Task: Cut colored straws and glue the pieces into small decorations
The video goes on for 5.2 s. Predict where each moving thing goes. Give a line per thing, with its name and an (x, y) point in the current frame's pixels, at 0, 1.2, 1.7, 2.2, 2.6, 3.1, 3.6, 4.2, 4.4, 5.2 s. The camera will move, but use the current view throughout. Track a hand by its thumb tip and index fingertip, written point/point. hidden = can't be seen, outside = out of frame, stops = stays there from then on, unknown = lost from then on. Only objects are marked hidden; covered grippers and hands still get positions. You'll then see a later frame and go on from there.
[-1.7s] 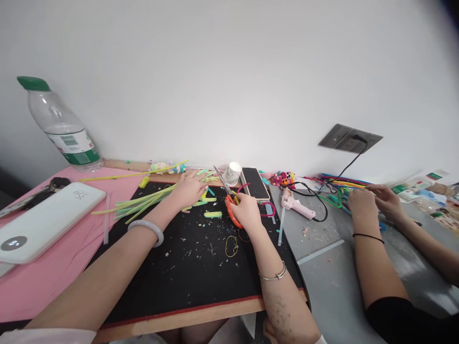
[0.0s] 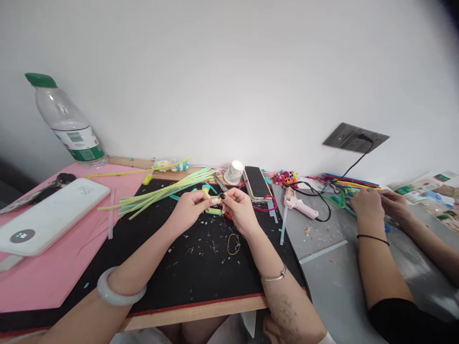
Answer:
short yellow-green straw piece: (215, 200) (214, 219) (212, 229) (220, 202) (218, 202) (216, 202) (216, 202) (216, 201) (216, 201) (213, 208)
left hand: (217, 200)/(209, 209) (219, 226)/(216, 231) (218, 239)/(208, 247) (215, 205)/(215, 211) (213, 202)/(214, 204) (213, 202)/(213, 208) (214, 201)/(215, 207) (211, 200)/(214, 207) (210, 201)/(212, 207) (207, 209)/(212, 208)
right hand: (223, 195)/(224, 198) (211, 211)/(219, 214) (207, 220)/(221, 224) (224, 193)/(230, 206) (221, 196)/(229, 208) (220, 196)/(227, 209) (222, 195)/(229, 206) (223, 196)/(229, 207) (222, 196)/(228, 207) (220, 203)/(222, 212)

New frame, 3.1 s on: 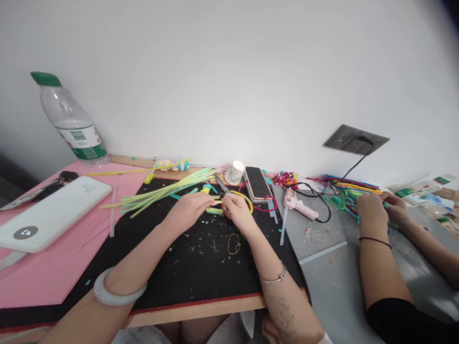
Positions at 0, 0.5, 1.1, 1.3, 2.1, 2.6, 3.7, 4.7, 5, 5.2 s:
long yellow-green straw: hidden hidden hidden hidden hidden hidden (152, 194) (194, 189) (218, 185) (228, 186)
left hand: (214, 202)/(214, 208) (215, 201)/(216, 206) (212, 200)/(215, 207) (212, 200)/(213, 207) (208, 209)/(213, 208) (209, 208)/(212, 213) (180, 187)/(182, 183) (193, 190)/(196, 192) (182, 186)/(186, 186) (180, 185)/(184, 185)
right hand: (221, 196)/(228, 209) (223, 195)/(230, 206) (224, 196)/(230, 207) (223, 196)/(229, 207) (221, 202)/(223, 212) (223, 201)/(224, 207) (225, 199)/(221, 204) (234, 188)/(228, 188) (252, 183)/(248, 184) (262, 182)/(255, 184)

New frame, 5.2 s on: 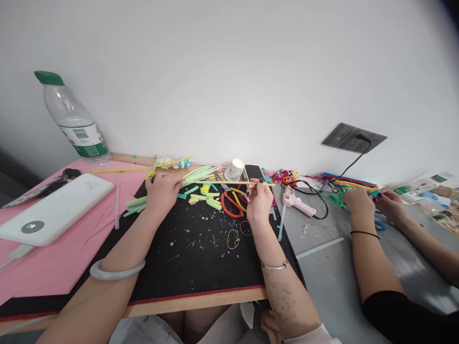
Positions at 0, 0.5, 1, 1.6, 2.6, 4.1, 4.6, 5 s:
long yellow-green straw: (228, 183) (240, 184) (249, 188) (228, 176) (228, 182) (236, 181) (239, 185) (239, 190)
left hand: (181, 182)/(184, 183) (177, 180)/(182, 179) (174, 179)/(177, 177) (184, 180)/(180, 160) (204, 188)/(205, 183) (198, 176)/(197, 175) (197, 176)/(195, 177) (207, 185)/(203, 190)
right hand: (261, 179)/(254, 181) (271, 183)/(265, 185) (283, 184)/(278, 189) (271, 181)/(269, 184) (266, 181)/(261, 185) (263, 180)/(264, 187) (268, 182)/(265, 186) (227, 192)/(225, 189)

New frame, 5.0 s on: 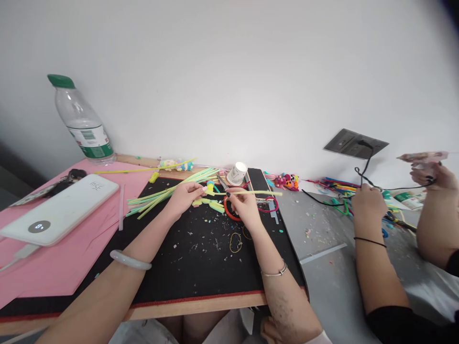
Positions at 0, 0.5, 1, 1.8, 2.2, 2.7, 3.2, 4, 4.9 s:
long yellow-green straw: (242, 193) (259, 190) (256, 191) (269, 208) (276, 209) (268, 209) (263, 207) (263, 204) (246, 182)
left hand: (211, 188)/(207, 193) (202, 182)/(200, 180) (208, 186)/(205, 181) (218, 194)/(215, 190) (217, 193)/(214, 190) (220, 196)/(221, 193) (216, 191)/(215, 197) (216, 190)/(214, 196) (229, 213)/(220, 218)
right hand: (231, 195)/(228, 192) (253, 184)/(246, 186) (240, 187)/(238, 190) (224, 195)/(225, 195) (225, 195)/(226, 194) (222, 196)/(223, 196) (222, 195)/(221, 195) (220, 197)/(222, 203) (227, 195)/(232, 207)

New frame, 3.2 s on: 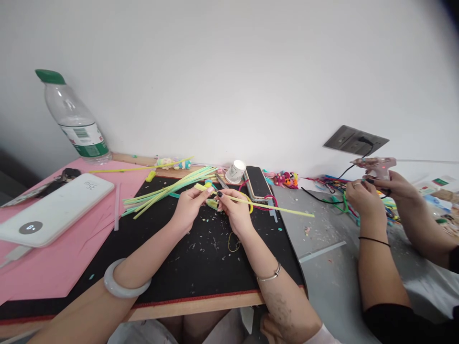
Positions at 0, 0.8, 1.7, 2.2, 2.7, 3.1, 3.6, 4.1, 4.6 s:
long yellow-green straw: (262, 205) (261, 202) (244, 181) (224, 185) (243, 185) (254, 180) (248, 180) (252, 183) (220, 167)
left hand: (214, 190)/(213, 196) (213, 189)/(212, 195) (226, 212)/(217, 217) (224, 226)/(213, 233) (214, 194)/(210, 202) (210, 191)/(204, 181) (218, 201)/(213, 211) (219, 202)/(217, 210) (206, 188)/(209, 192)
right hand: (220, 194)/(219, 194) (217, 195)/(219, 202) (224, 193)/(230, 206) (217, 205)/(224, 216) (231, 190)/(238, 200) (233, 188)/(238, 200) (228, 190)/(232, 203) (226, 191)/(231, 205) (232, 205)/(236, 193)

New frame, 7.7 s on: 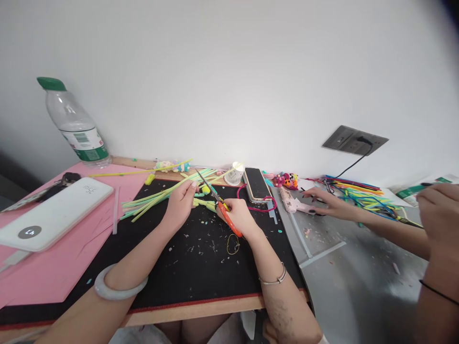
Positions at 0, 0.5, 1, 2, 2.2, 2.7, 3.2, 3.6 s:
orange and yellow scissors: (221, 205) (231, 198) (231, 197) (229, 201) stops
long yellow-green straw: hidden (207, 179) (213, 176) (219, 187) (243, 195) (244, 192) (246, 194) (243, 191)
right hand: (219, 208)/(230, 214) (227, 199)/(236, 208) (229, 198)/(236, 207) (223, 197)/(224, 193) (228, 191)/(224, 194) (237, 187)/(234, 192) (232, 190)/(233, 192) (236, 188)/(237, 192)

